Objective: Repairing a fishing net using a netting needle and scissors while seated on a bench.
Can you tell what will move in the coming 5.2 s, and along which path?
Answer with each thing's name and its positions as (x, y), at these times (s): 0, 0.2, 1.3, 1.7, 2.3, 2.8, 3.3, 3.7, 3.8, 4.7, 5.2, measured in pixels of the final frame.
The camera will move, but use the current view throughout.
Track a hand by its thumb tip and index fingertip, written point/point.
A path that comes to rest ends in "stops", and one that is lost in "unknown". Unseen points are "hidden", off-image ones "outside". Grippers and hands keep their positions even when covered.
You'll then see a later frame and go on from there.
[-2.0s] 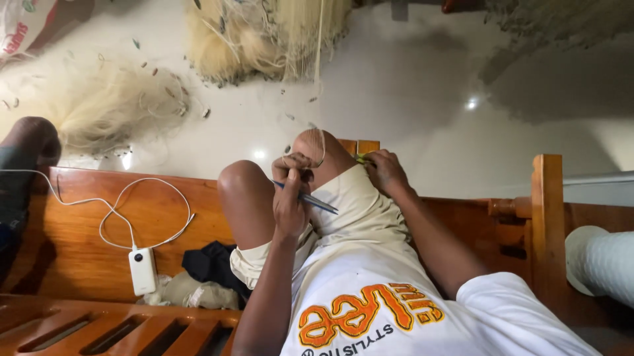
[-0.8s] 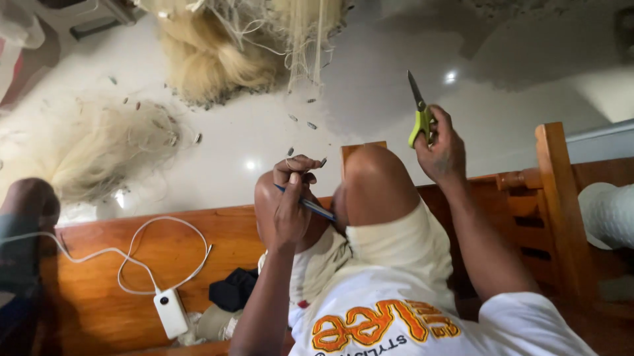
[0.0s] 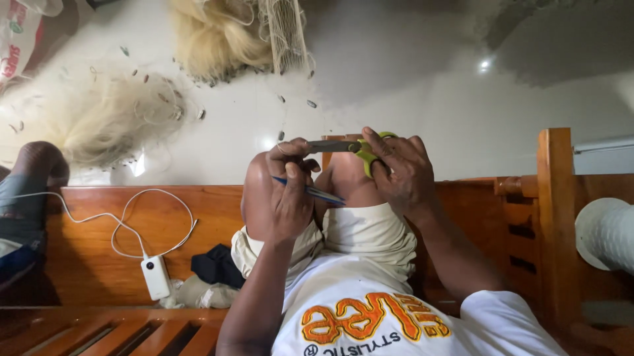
green-handled scissors: (355, 147) (354, 143) (375, 139) (417, 115) (375, 204) (361, 239) stops
blue netting needle: (311, 191) (312, 186) (296, 189) (261, 168) (306, 157) (342, 131) (318, 137) (441, 146) (440, 151) (438, 128) (443, 148)
pale nylon fishing net: (285, 38) (294, 34) (326, 21) outside outside outside (284, 1) outside outside outside (370, 9)
left hand: (292, 161)/(308, 149) (296, 159)/(310, 145) (270, 160)/(284, 160) (221, 146)/(238, 142) (287, 119)/(301, 120) (332, 97)/(345, 95) (314, 122)/(339, 109) (340, 116)/(350, 107) (349, 119)/(354, 112) (327, 109)/(352, 99) (322, 101)/(343, 93)
right hand: (376, 156)/(361, 129) (376, 154)/(361, 127) (382, 151)/(378, 125) (408, 130)/(418, 108) (395, 214)/(384, 198) (373, 220)/(375, 224) (338, 153)/(330, 140) (450, 136)/(449, 133) (452, 134)/(450, 135) (456, 90)/(457, 79) (454, 112)/(454, 105)

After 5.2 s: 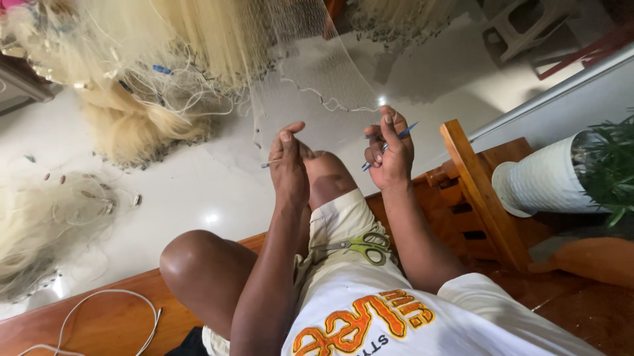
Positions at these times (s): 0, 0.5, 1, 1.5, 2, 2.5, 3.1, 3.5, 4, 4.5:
green-handled scissors: (357, 245) (357, 245) (357, 245) (357, 245) (357, 245) (357, 242) (366, 157) (322, 149) (308, 141) (316, 145)
blue netting needle: (390, 145) (383, 149) (377, 150) (375, 149) (377, 209) (375, 239) (385, 173) (346, 163) (332, 155) (340, 158)
pale nylon fishing net: (302, 59) (282, 69) (278, 74) (276, 72) (258, 59) (278, 69) (240, 75) (221, 79) (213, 86) (228, 86)
left hand: (285, 135)/(300, 125) (265, 136)/(277, 120) (259, 135)/(278, 135) (251, 135)/(275, 145) (311, 143)/(287, 148) (328, 139)/(326, 128) (256, 141)/(274, 147) (232, 141)/(251, 144) (231, 140)/(246, 143) (246, 143)/(261, 146)
right hand: (387, 116)/(385, 112) (378, 120)/(375, 114) (372, 122)/(368, 114) (367, 122)/(363, 114) (367, 216)/(367, 211) (375, 252)/(367, 230) (365, 182)/(370, 150) (339, 164)/(327, 136) (329, 156)/(312, 126) (335, 159)/(320, 130)

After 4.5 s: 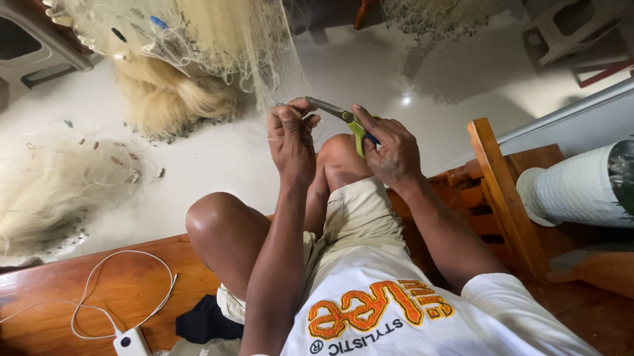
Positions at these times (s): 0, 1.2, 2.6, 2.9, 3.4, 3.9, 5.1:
green-handled scissors: (351, 120) (347, 122) (372, 171) (367, 191) (375, 201) stops
blue netting needle: (371, 137) (374, 135) (388, 176) (383, 202) (399, 190) (366, 148) (436, 129)
pale nylon fishing net: (269, 54) (269, 60) (270, 71) (279, 63) (277, 57) (280, 59) (289, 78)
left hand: (281, 113)/(295, 119) (293, 114)/(291, 117) (299, 120)/(299, 122) (294, 118)/(297, 122) (304, 119)/(310, 120) (343, 133)/(339, 128) (346, 144)/(325, 144)
right hand: (365, 139)/(354, 107) (369, 142)/(350, 110) (379, 184)/(377, 160) (378, 213)/(376, 193) (388, 196)/(392, 176) (364, 141)/(355, 131) (441, 115)/(426, 115)

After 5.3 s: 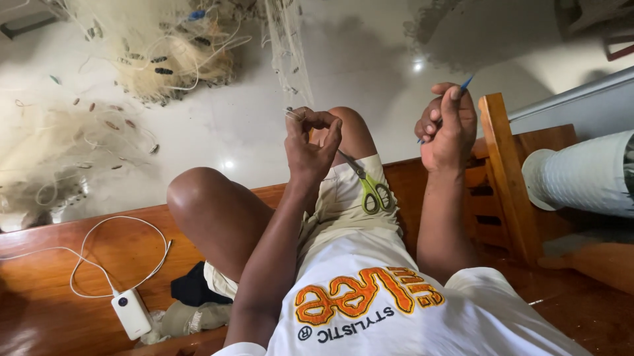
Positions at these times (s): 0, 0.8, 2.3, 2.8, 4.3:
blue netting needle: (446, 107) (433, 104) (341, 119) (425, 87) (360, 98)
pale nylon fishing net: (284, 44) (274, 37) outside outside outside
left hand: (339, 121)/(319, 120) (323, 109)/(296, 104) (290, 125)/(301, 128) (289, 72)/(303, 51) (252, 98)/(266, 102)
right hand: (456, 90)/(438, 89) (423, 97)/(419, 90) (330, 110)/(330, 109) (435, 62)/(433, 65) (345, 88)/(342, 93)

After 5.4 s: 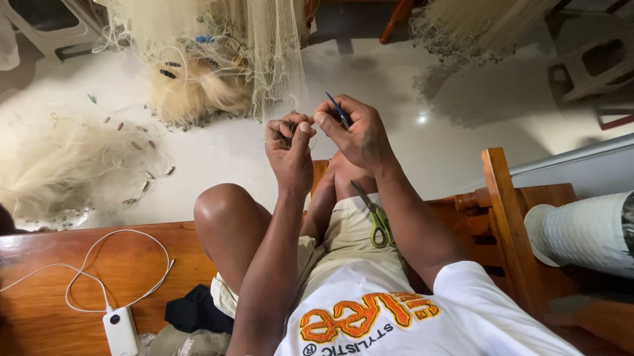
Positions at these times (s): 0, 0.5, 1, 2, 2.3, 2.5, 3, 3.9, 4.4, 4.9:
blue netting needle: (341, 112) (342, 114) (347, 120) (311, 114) (319, 103) (321, 136) (340, 130) (380, 141) (338, 143) (338, 147)
pale nylon fishing net: (277, 54) (290, 58) (296, 59) (284, 42) (285, 28) (293, 33) (304, 40) (296, 45) (292, 43) (278, 54)
left hand: (303, 124)/(290, 134) (307, 127)/(290, 139) (312, 129)/(295, 144) (319, 115)/(294, 123) (320, 117)/(298, 118) (321, 116)/(300, 122) (318, 112)/(296, 123) (309, 109)/(288, 121) (316, 115)/(293, 126) (299, 148)/(276, 153)
right hand: (320, 116)/(319, 117) (320, 119)/(320, 120) (325, 124)/(323, 118) (313, 118)/(310, 102) (310, 122)/(301, 113) (319, 165)/(311, 169) (339, 134)/(334, 126) (371, 141)/(363, 138) (330, 143)/(339, 159) (332, 214)/(320, 212)

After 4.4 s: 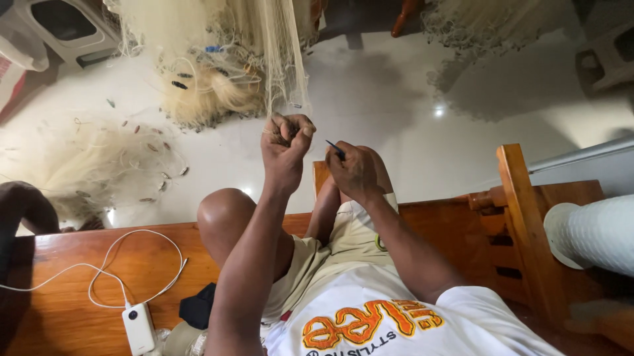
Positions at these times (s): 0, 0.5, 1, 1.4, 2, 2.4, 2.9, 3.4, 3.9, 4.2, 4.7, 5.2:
blue netting needle: (337, 150) (334, 157) (330, 166) (324, 162) (318, 140) (317, 138) (317, 144) (330, 188) (365, 141) (368, 196) (407, 187) (368, 225)
pale nylon fishing net: (282, 54) (268, 66) (303, 79) (301, 76) (295, 67) (284, 65) (297, 65) (301, 69) (300, 75) (290, 76) (284, 81) (289, 81)
left hand: (310, 126)/(287, 137) (293, 159)/(270, 165) (308, 186)/(284, 185) (297, 170)/(294, 172) (285, 146)/(287, 151) (281, 143)/(291, 142) (286, 150)/(301, 147) (284, 157)/(300, 160) (314, 153)/(292, 161) (297, 145)/(281, 158) (307, 148)/(286, 171) (319, 171)/(300, 174)
right hand: (328, 151)/(338, 166) (320, 232)/(311, 227) (339, 161)/(337, 163) (336, 155)/(339, 161) (329, 132)/(333, 140) (334, 133)/(319, 105) (333, 133)/(320, 107) (328, 209)/(330, 203) (363, 153)/(355, 142) (343, 194)/(334, 192) (375, 185)/(356, 178) (363, 244)/(325, 217)

